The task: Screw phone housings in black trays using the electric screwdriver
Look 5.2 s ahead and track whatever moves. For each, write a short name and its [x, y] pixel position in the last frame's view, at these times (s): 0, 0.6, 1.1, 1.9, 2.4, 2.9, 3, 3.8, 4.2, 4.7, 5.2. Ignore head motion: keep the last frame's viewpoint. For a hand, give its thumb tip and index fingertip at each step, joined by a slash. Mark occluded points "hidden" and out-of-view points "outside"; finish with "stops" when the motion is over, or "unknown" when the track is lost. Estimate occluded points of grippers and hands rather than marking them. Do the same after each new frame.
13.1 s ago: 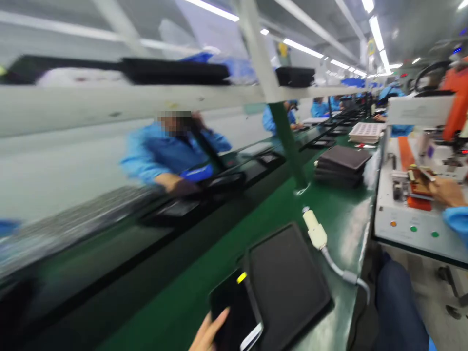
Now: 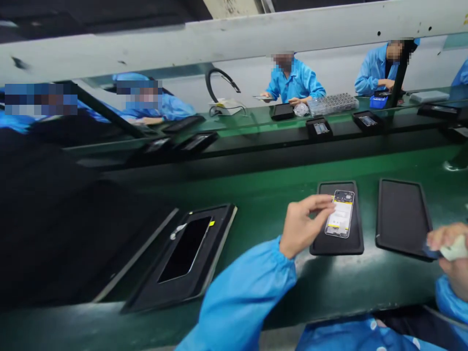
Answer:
white electric screwdriver: [453, 250] [353, 207] [346, 212] [353, 204] [354, 211] [340, 213] [358, 219] [460, 224] [460, 224] [460, 224] hidden
phone with yellow tab: [340, 214] [335, 213] [336, 213] [335, 213] [329, 213] [328, 214] [327, 214] [339, 215] [341, 214] [339, 216] [290, 222]
black foam tray: [337, 219] [337, 219] [337, 219] [337, 219] [337, 219] [337, 219] [337, 219] [337, 219] [337, 219] [338, 220] [289, 228]
left hand: [334, 211]/[333, 202] [335, 248]/[334, 230] [334, 247]/[333, 231] [322, 236]/[317, 219] [309, 220]/[304, 206] [318, 204]/[329, 188] [309, 200]/[320, 192] [329, 210]/[331, 198] [351, 223]/[347, 201] [322, 206]/[318, 194] [256, 240]/[255, 232]
right hand: [466, 234]/outside [319, 218]/[324, 215] [315, 222]/[320, 221] [326, 213]/[332, 221] [327, 218]/[331, 215] [321, 222]/[326, 217] [326, 221]/[329, 212] outside/[467, 194] [359, 240]/[367, 231] [359, 235]/[357, 238] [330, 260]/[330, 241]

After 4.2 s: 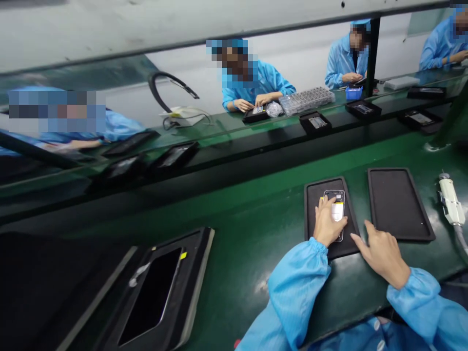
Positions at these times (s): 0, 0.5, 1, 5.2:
phone with yellow tab: [334, 213] [333, 215] [279, 233] hidden
black foam tray: [331, 218] [332, 219] [280, 239] hidden
left hand: [346, 220]/[339, 198] [313, 208]/[307, 196] [239, 263]/[239, 252] [396, 179]/[399, 180]
right hand: [357, 236]/[364, 225] [356, 231]/[355, 234] [329, 266]/[326, 245] outside

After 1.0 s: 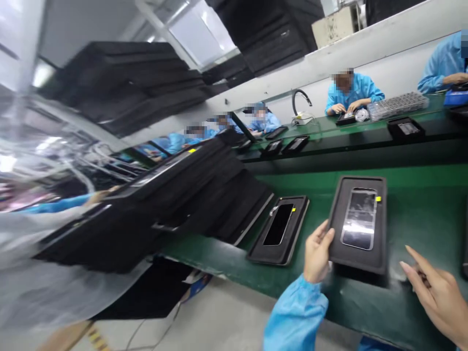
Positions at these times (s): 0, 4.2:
left hand: [333, 228]/[328, 220] outside

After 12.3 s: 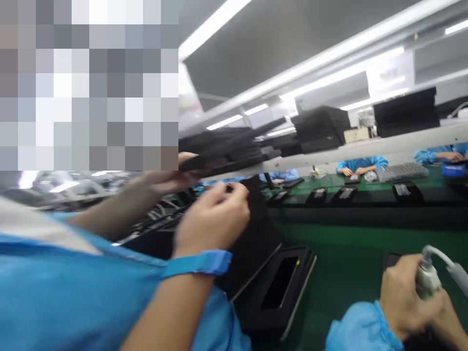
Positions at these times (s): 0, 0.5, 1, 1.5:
left hand: [390, 254]/[379, 237] [441, 279]/[427, 252] [439, 284]/[425, 257] [440, 282]/[424, 256]
right hand: [390, 250]/[385, 255] [405, 284]/[407, 275] [406, 284]/[415, 286] [406, 284]/[413, 285]

